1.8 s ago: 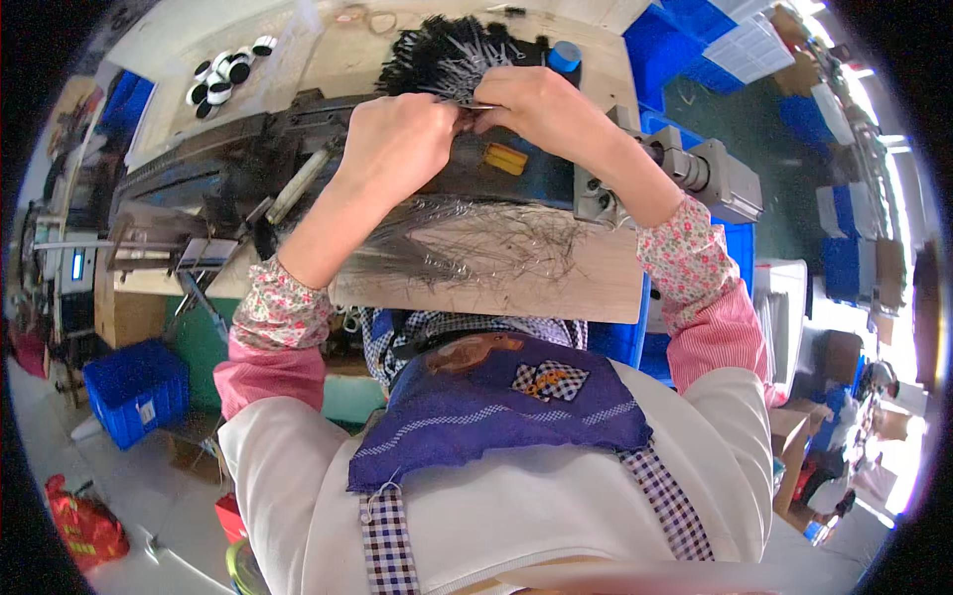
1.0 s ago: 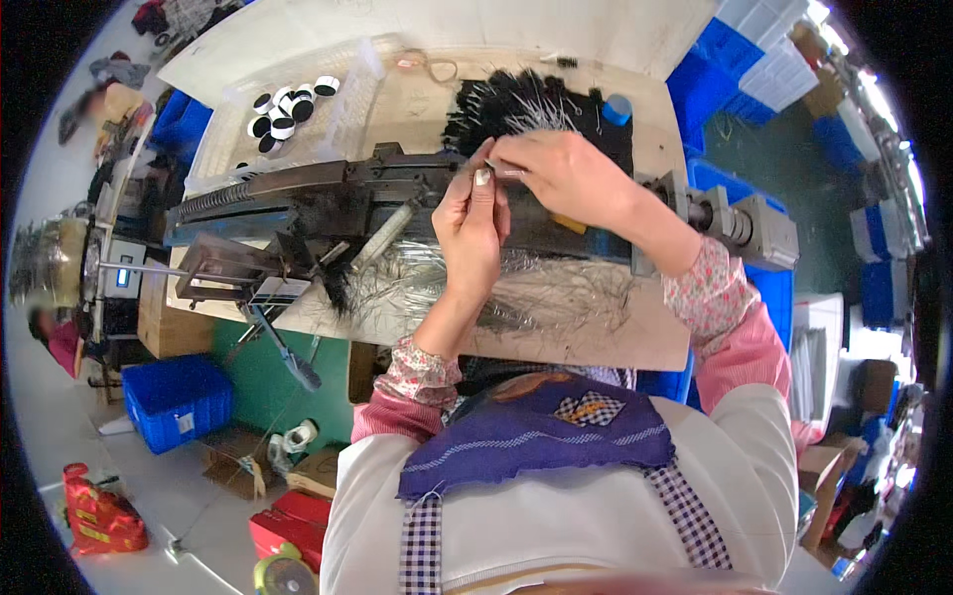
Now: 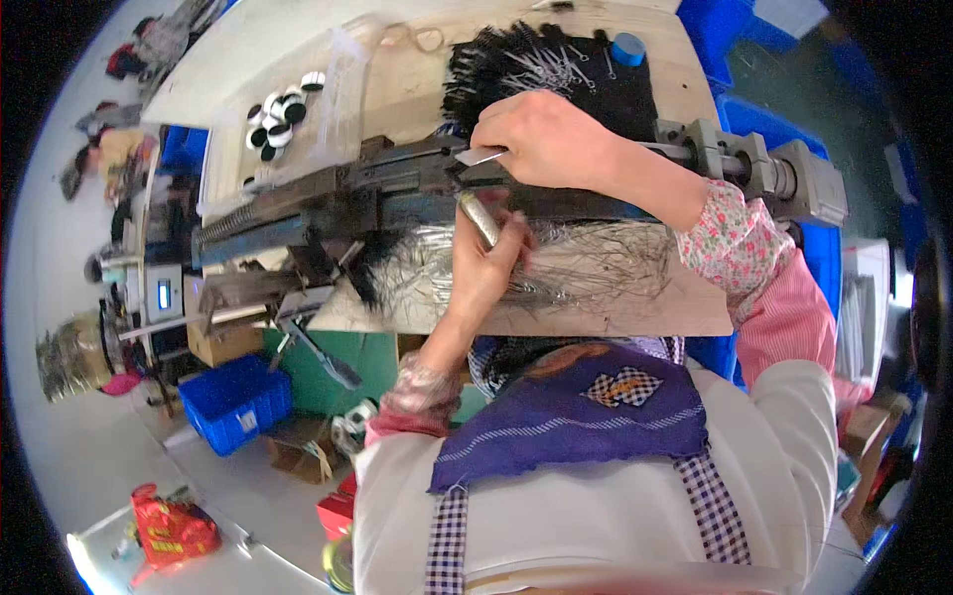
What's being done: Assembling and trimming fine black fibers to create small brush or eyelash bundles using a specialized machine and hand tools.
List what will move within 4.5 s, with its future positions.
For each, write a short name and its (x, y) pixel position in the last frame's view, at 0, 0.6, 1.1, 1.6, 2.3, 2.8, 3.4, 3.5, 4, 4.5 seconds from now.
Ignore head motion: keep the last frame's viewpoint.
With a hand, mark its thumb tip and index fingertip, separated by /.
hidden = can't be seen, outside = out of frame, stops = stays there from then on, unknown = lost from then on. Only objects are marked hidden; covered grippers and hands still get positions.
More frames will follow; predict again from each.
flat grey metal plate: (479, 155) hidden hidden (629, 207) (533, 84) (523, 107) (511, 138) (509, 134) (523, 127) (523, 127)
yellow fiber holder: hidden hidden hidden (631, 224) (531, 131) (528, 133) (509, 143) stops
wire brush stem: hidden (539, 136) (539, 136) (567, 138) (568, 146) stops
left hand: (522, 214)/(511, 202) (343, 252)/(366, 250) (619, 162)/(623, 192) (525, 135)/(549, 155) (520, 136)/(552, 153) (471, 150)/(564, 120) (449, 154)/(522, 127) (448, 149)/(523, 124) (450, 163)/(520, 133) (450, 158)/(522, 139)
right hand: (503, 151)/(491, 145) (598, 156)/(597, 138) (602, 180)/(603, 172) (655, 207)/(650, 200) (534, 118)/(522, 114) (564, 159)/(532, 139) (543, 134)/(531, 124) (538, 129)/(527, 122) (553, 130)/(546, 119) (557, 127)/(547, 118)

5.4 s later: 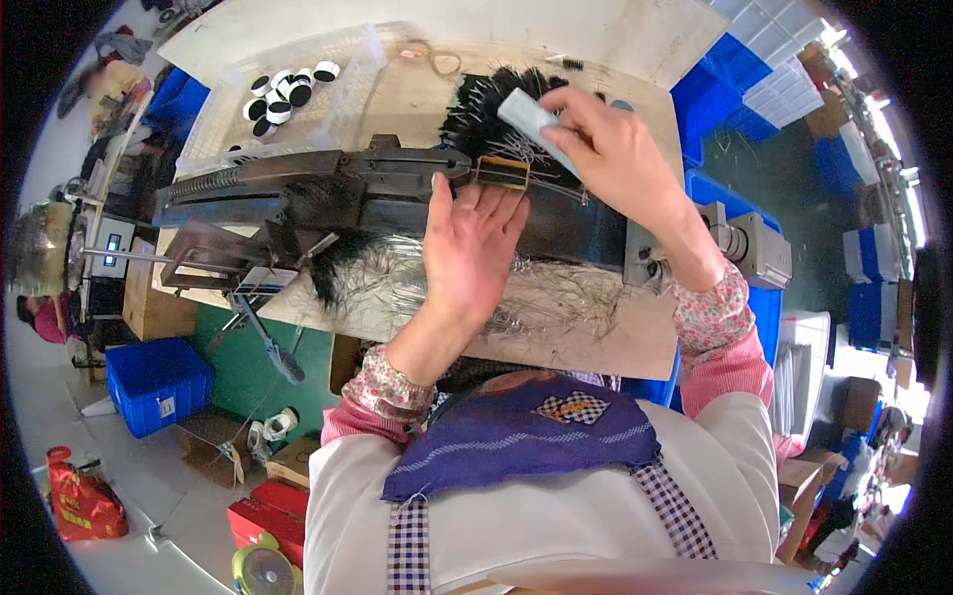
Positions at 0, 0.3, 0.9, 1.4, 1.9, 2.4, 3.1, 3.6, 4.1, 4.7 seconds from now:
flat grey metal plate: (533, 122) (557, 201) (581, 311) (595, 334) hidden hidden (540, 236) (571, 183) (516, 176) (485, 168)
yellow fiber holder: (502, 173) (492, 167) (544, 199) (558, 237) stops
pale wrapped clamp lever: (480, 242) (480, 242) (480, 242) (480, 242) (480, 242) (480, 242) (480, 242) (480, 242) (480, 242) (406, 217)
wire brush stem: (554, 186) (554, 186) (554, 186) hidden hidden hidden (521, 206) hidden hidden hidden
wire brush stem: hidden hidden hidden hidden hidden hidden hidden (539, 176) (475, 166) (498, 168)
left hand: (434, 174)/(500, 173) (434, 177)/(495, 181) (521, 204)/(538, 194) (294, 325)/(251, 303) (436, 317)/(394, 260) (490, 251)/(506, 273) (303, 286)/(313, 275) (554, 207)/(547, 213) (428, 234)/(435, 205) (369, 187)/(415, 196)
right hand: (551, 132)/(546, 115) (537, 201)/(533, 176) (598, 319)/(589, 297) (590, 340)/(595, 330) (690, 282)/(696, 276) (609, 178)/(595, 161) (574, 243)/(565, 228) (576, 201)/(583, 176) (515, 184)/(508, 168) (487, 179)/(486, 166)

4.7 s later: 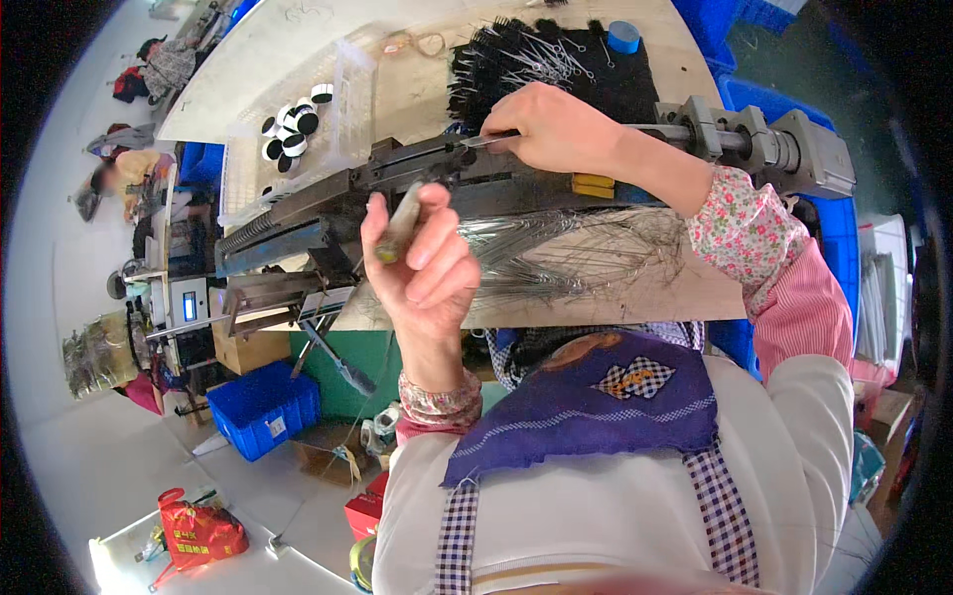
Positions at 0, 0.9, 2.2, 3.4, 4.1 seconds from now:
flat grey metal plate: (491, 138) hidden (521, 79) (512, 130) (510, 129)
yellow fiber holder: (593, 186) (592, 181) (525, 127) (506, 141) (506, 142)
pale wrapped clamp lever: (399, 226) (495, 222) stops
wire brush stem: (507, 133) (541, 126) (482, 137) hidden hidden
left hand: (373, 201)/(413, 198) (357, 273)/(377, 273) (504, 133)/(528, 151) (448, 160)/(515, 131) (437, 158)/(507, 135)
right hand: (497, 149)/(493, 136) (600, 173)/(605, 161) (525, 109)/(517, 108) (550, 123)/(538, 118) (540, 119)/(526, 114)

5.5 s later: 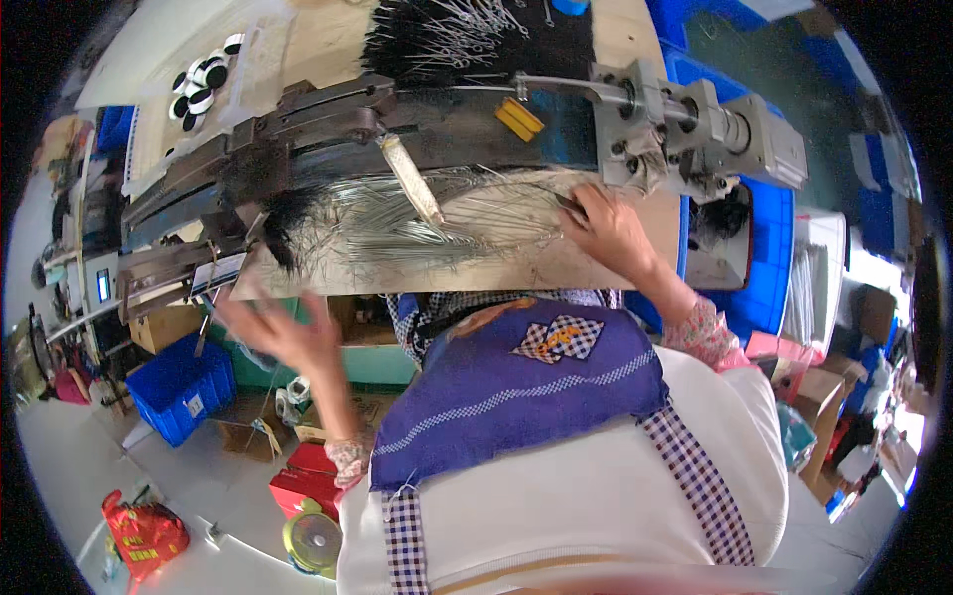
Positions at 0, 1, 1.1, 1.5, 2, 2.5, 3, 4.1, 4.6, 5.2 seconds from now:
flat grey metal plate: (572, 208) (499, 94) (473, 96) (465, 114) outside (454, 71) (397, 84) hidden hidden (426, 65)
yellow fiber holder: (518, 119) (518, 119) (518, 119) (518, 119) (518, 119) (518, 119) (518, 119) (519, 114) (515, 184) (477, 139)
pale wrapped clamp lever: (411, 178) (411, 178) (411, 178) (346, 168) (374, 183) stops
wire brush stem: (462, 88) (451, 90) (453, 75) (461, 18) outside hidden hidden hidden hidden hidden
wire brush stem: hidden hidden (416, 148) (282, 168) (480, 151) (427, 77) (369, 87) (424, 97) (424, 97) (392, 94)
left hand: (300, 286)/(249, 274) (398, 213)/(416, 206) (435, 173)/(458, 183) (339, 184)/(361, 207) (478, 167)/(477, 178) (401, 102)/(403, 97) (336, 186)/(381, 185) (256, 232)/(274, 229) (489, 100)/(500, 124) (426, 94)/(444, 109)
right hand: (563, 215)/(574, 202) (507, 99)/(492, 80) (498, 99)/(474, 83) (494, 108)/(486, 103) outside (456, 94)/(441, 73) (391, 100)/(388, 88) (523, 105)/(532, 91) (525, 160)/(531, 151) (441, 90)/(442, 89)

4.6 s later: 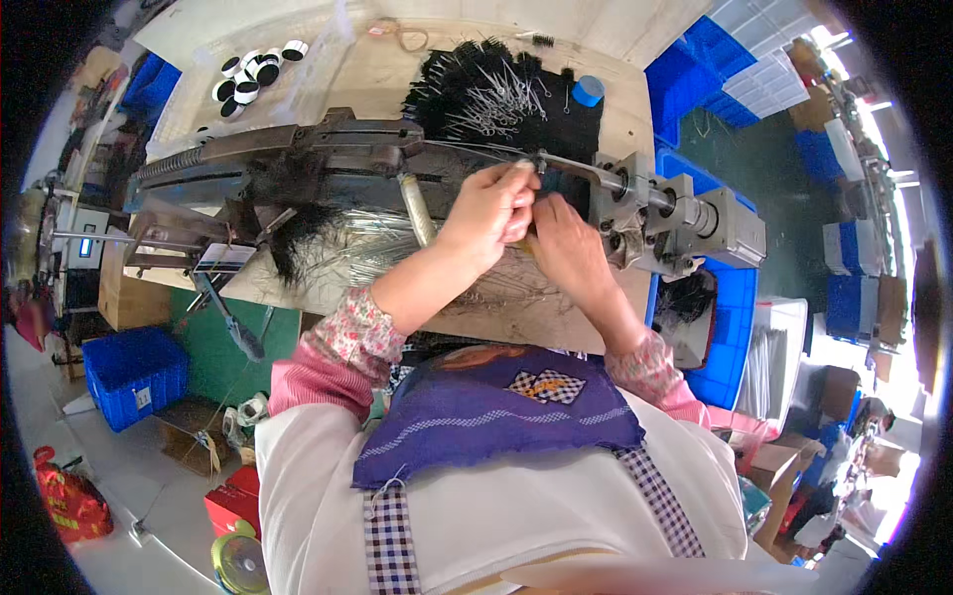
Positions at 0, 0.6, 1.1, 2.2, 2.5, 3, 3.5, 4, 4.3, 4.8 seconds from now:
flat grey metal plate: hidden (482, 120) (493, 111) (456, 135) (475, 132) (470, 134) (486, 109) (525, 187) (543, 228) (564, 285)
yellow fiber holder: (524, 242) (505, 194) (485, 149) (472, 150) (466, 142) (462, 143) (469, 140) (453, 138) (482, 155) (541, 196)
wire brush stem: (479, 147) (457, 138) (511, 151) stops
left hand: (528, 163)/(531, 185) (477, 145)/(488, 162) (464, 146)/(505, 166) (396, 138)/(488, 132) (403, 139)/(486, 130) (397, 146)/(474, 138) (407, 138)/(479, 136) (410, 129)/(458, 138) (452, 147)/(474, 141) (388, 315)/(390, 254)
right hand: (538, 223)/(544, 216) (489, 145)/(488, 144) (495, 140)/(484, 137) (496, 142)/(483, 138) (523, 142)/(509, 133) (503, 139)/(482, 128) (520, 123)/(501, 110) (493, 165)/(488, 142) (541, 234)/(533, 207) (556, 289)/(564, 275)

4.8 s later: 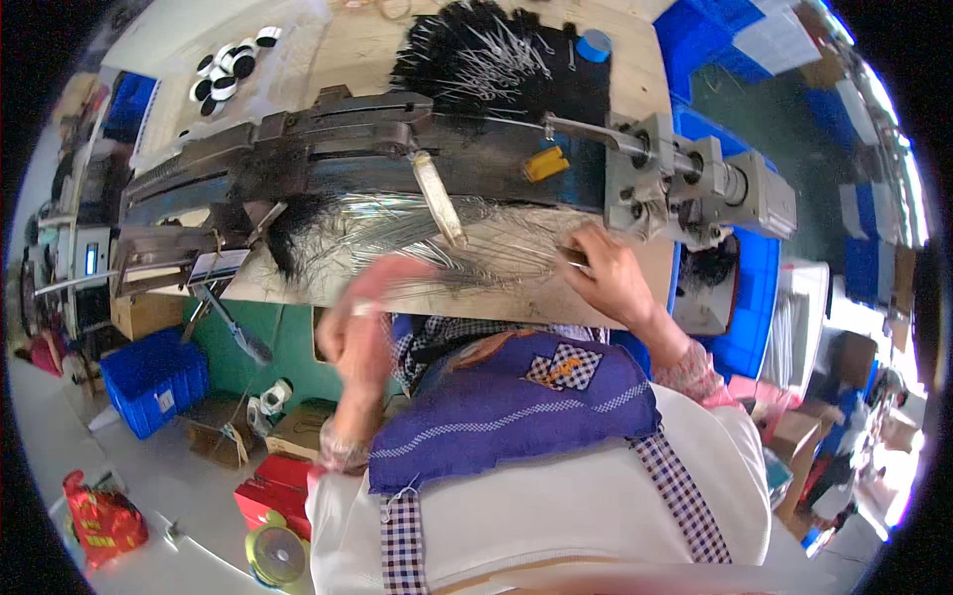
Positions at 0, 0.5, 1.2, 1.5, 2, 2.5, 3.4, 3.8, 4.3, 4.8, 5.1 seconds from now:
flat grey metal plate: (573, 257) (726, 212) (561, 148) (491, 134) (492, 112) (493, 88) (463, 192) (507, 219) (548, 247) (511, 142) (482, 74)
yellow fiber holder: (545, 164) (545, 164) (545, 164) (545, 164) (545, 164) (545, 164) (533, 154) (529, 151) (549, 264) (476, 87) (465, 105)
pale wrapped clamp lever: (436, 198) (436, 198) (436, 198) (340, 156) (394, 199) stops
blue-handled cutter lever: (250, 345) (229, 335) (243, 345) stops
wire brush stem: (491, 119) (491, 119) (505, 102) hidden hidden hidden hidden hidden hidden hidden hidden
wire brush stem: hidden hidden (462, 173) (494, 160) (541, 143) (433, 103) (448, 114) (455, 119) (455, 119) (429, 117) (413, 119)
left hand: (376, 317)/(374, 249) (249, 333)/(211, 341) (478, 197)/(495, 214) (293, 170)/(311, 187) (522, 157)/(520, 162) (395, 121)/(408, 107) (379, 207)/(390, 215) (263, 219)/(286, 218) (536, 127)/(540, 159) (461, 114)/(478, 134) (450, 114)/(472, 133)
right hand: (564, 262)/(573, 246) (689, 190)/(687, 184) (551, 107)/(529, 86) (526, 132)/(510, 117) (519, 40)/(538, 22) (465, 111)/(460, 98) (483, 186)/(456, 156) (550, 149)/(548, 144) (559, 253)/(561, 238) (490, 82)/(470, 69) (478, 105)/(461, 93)

